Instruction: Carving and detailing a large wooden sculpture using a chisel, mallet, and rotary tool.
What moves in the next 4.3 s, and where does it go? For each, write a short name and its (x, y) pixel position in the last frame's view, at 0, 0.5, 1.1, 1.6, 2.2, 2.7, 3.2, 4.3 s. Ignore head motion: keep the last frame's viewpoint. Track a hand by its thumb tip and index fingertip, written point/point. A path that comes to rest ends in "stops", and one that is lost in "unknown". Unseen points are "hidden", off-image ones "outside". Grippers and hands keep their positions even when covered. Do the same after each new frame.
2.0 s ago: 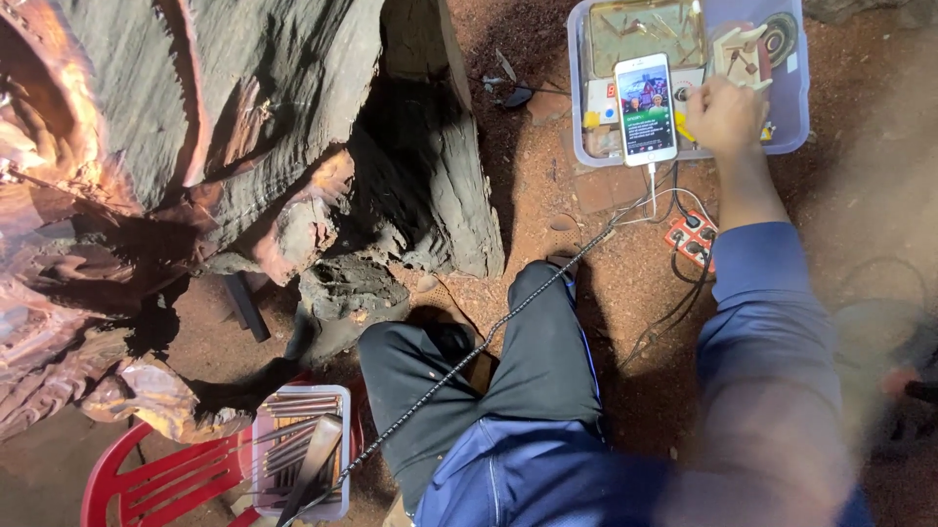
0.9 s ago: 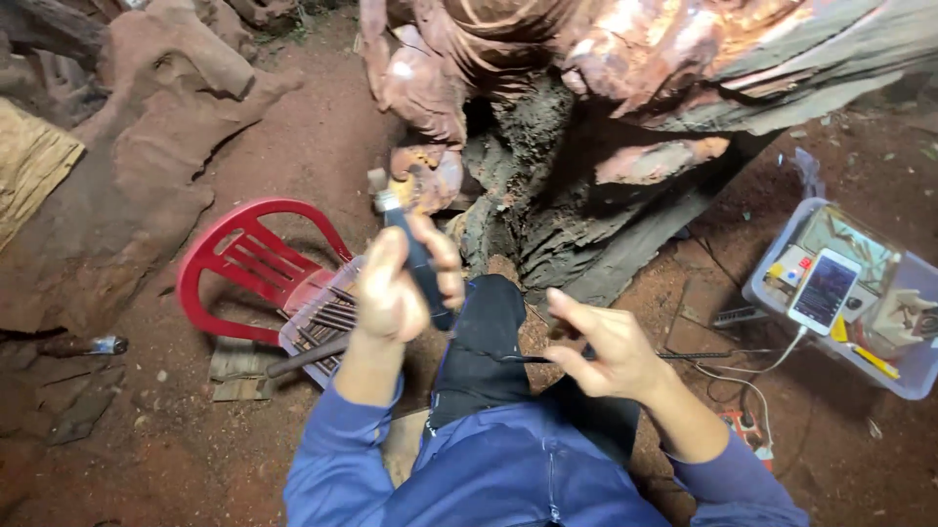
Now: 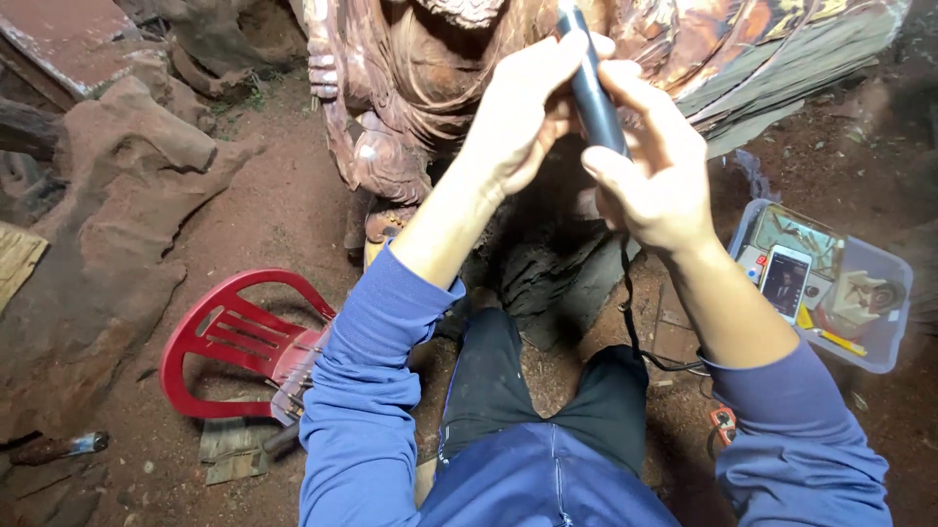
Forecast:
black corded rotary carving tool: (594, 100) (576, 61) (573, 67) (571, 74) (568, 70) (565, 66) (564, 59) (630, 25)
left hand: (574, 48)/(608, 57) (548, 9)/(570, 26) (544, 11)/(576, 15) (539, 10)/(574, 14) (542, 5)/(575, 17) (541, 3)/(572, 18) (542, 0)/(571, 19) outside
right hand: (588, 165)/(606, 74) (574, 107)/(579, 20) (569, 116)/(575, 29) (568, 123)/(573, 40) (564, 117)/(574, 31) (561, 112)/(570, 27) (564, 104)/(570, 18) (629, 52)/outside

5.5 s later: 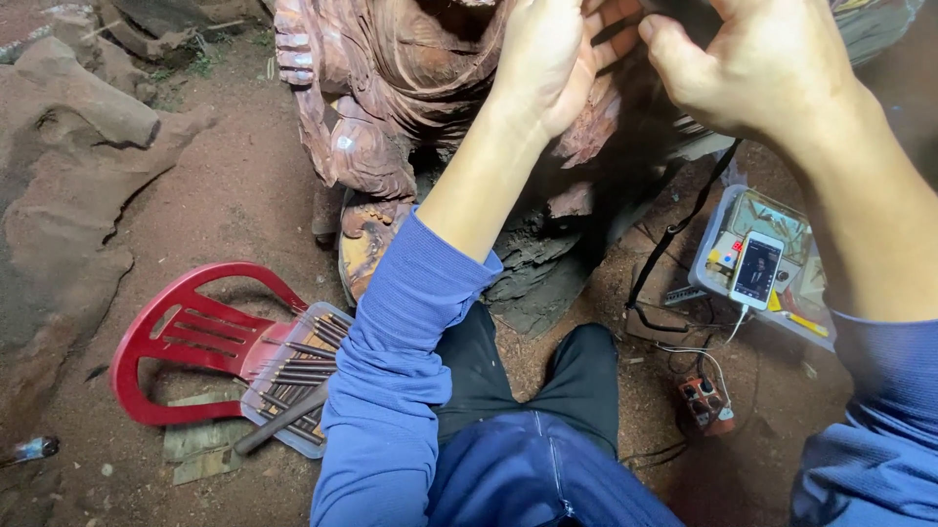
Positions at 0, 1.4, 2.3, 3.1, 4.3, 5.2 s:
black corded rotary carving tool: (689, 18) outside outside (668, 22) (635, 52) (640, 47)
right hand: (664, 27)/outside (665, 16)/outside (666, 15)/outside (662, 76)/outside (638, 96)/outside (634, 88)/outside

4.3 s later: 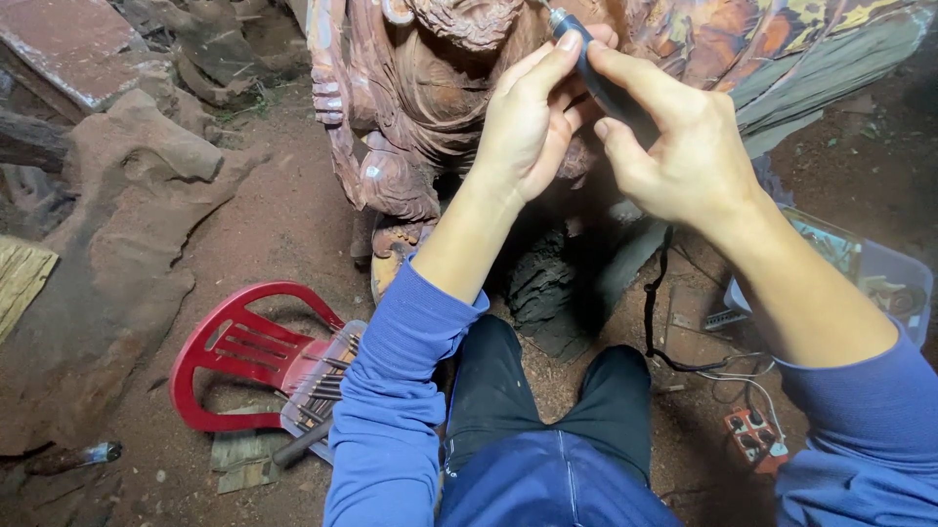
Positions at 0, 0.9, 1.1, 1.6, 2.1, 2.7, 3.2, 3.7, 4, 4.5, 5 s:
black corded rotary carving tool: (611, 91) (615, 86) (610, 86) (596, 90) (589, 93) (593, 98) (589, 106) (461, 213) (416, 164) stops
left hand: (568, 45)/(603, 31) (570, 35)/(607, 28) (561, 31)/(596, 28) (551, 34)/(585, 21) (548, 36)/(581, 21) (549, 37)/(578, 23) (549, 49)/(578, 31) (435, 178)/(462, 167) (383, 132)/(414, 109) (383, 114)/(418, 101) (372, 110)/(419, 99)
right hand: (617, 129)/(601, 48) (612, 123)/(600, 38) (604, 122)/(593, 40) (593, 126)/(580, 45) (583, 127)/(579, 44) (584, 124)/(581, 47) (579, 132)/(581, 55) (465, 265)/(459, 178) (426, 208)/(410, 137) (413, 196)/(405, 114) (417, 203)/(403, 105)

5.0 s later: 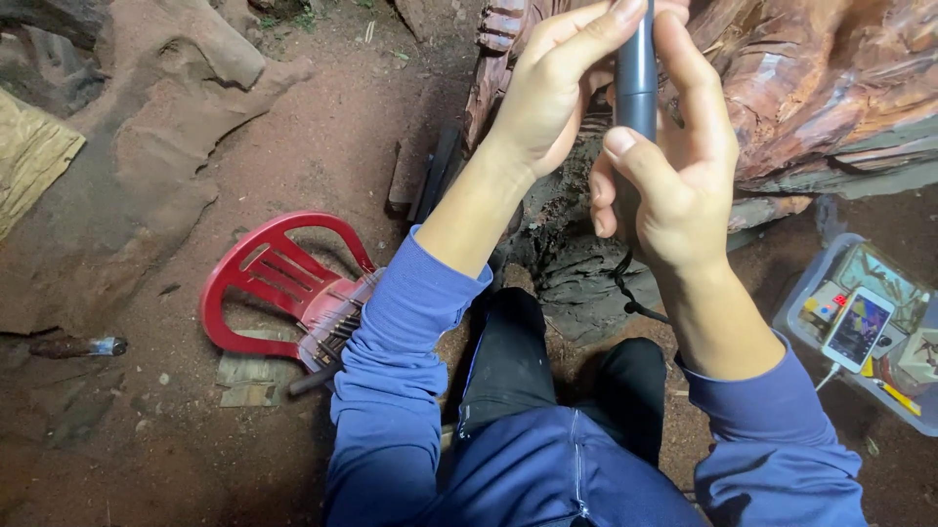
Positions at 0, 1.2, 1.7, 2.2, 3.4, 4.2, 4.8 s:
black corded rotary carving tool: (636, 97) (574, 218) (556, 271) (579, 277) (606, 95) (721, 112) (752, 83)
left hand: (626, 10)/(674, 17) (556, 155)/(589, 160) (546, 221)/(576, 227) (575, 234)/(601, 241) (575, 40)/(616, 57) (742, 31)/(779, 57) (753, 8)/(796, 16)
right hand: (619, 143)/(670, 17) (596, 331)/(596, 286) unknown

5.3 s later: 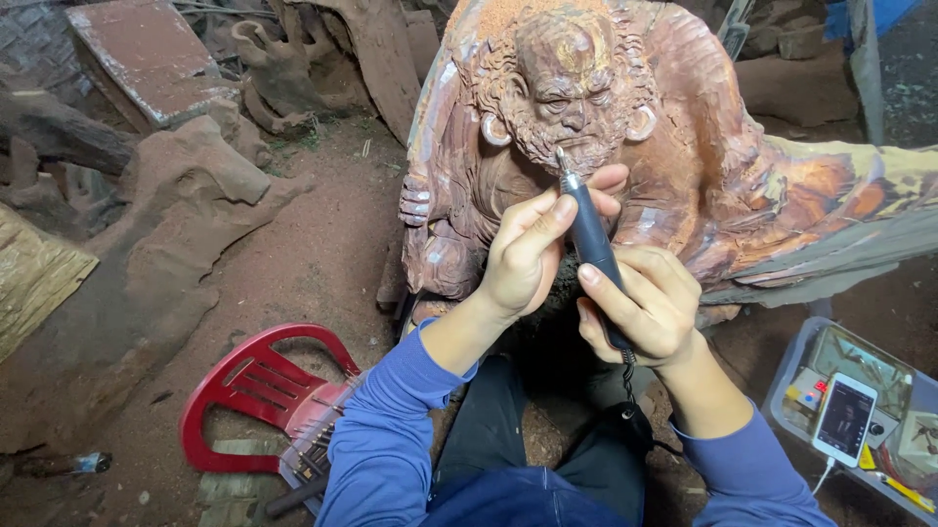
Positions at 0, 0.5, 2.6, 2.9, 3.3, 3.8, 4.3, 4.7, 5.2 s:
left hand: (568, 199)/(613, 203) (575, 197)/(618, 198) (589, 200)/(629, 193) (593, 201)/(631, 193) (585, 202)/(627, 196) (589, 206)/(630, 199) (603, 204)/(640, 197) (599, 201)/(637, 196) (584, 214)/(625, 202)
right hand: (582, 301)/(575, 268) (584, 299)/(577, 264) (584, 297)/(580, 264) (583, 299)/(581, 266) (577, 305)/(573, 272) (578, 305)/(576, 274) (585, 302)/(583, 269) (580, 300)/(579, 266) (575, 320)/(582, 277)

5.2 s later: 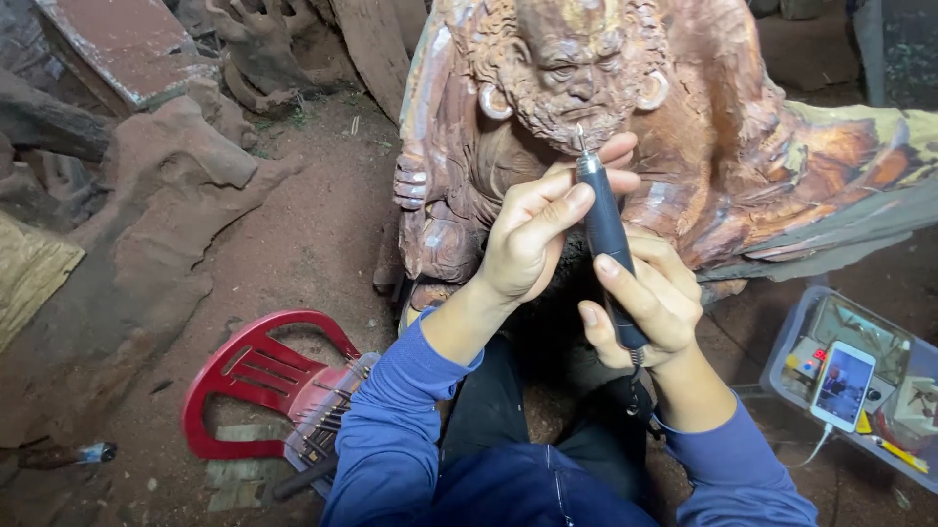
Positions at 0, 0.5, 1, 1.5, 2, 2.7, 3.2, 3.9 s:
left hand: (587, 188)/(631, 172) (583, 185)/(626, 176) (590, 188)/(630, 183) (596, 187)/(634, 184) (605, 182)/(643, 171) (585, 189)/(628, 177) (606, 198)/(646, 188) (578, 159)/(639, 187)
right hand: (579, 304)/(586, 258) (588, 296)/(596, 252) (589, 294)/(602, 252) (590, 293)/(604, 252) (595, 290)/(615, 246) (592, 289)/(597, 251) (589, 294)/(605, 260) (559, 294)/(573, 244)

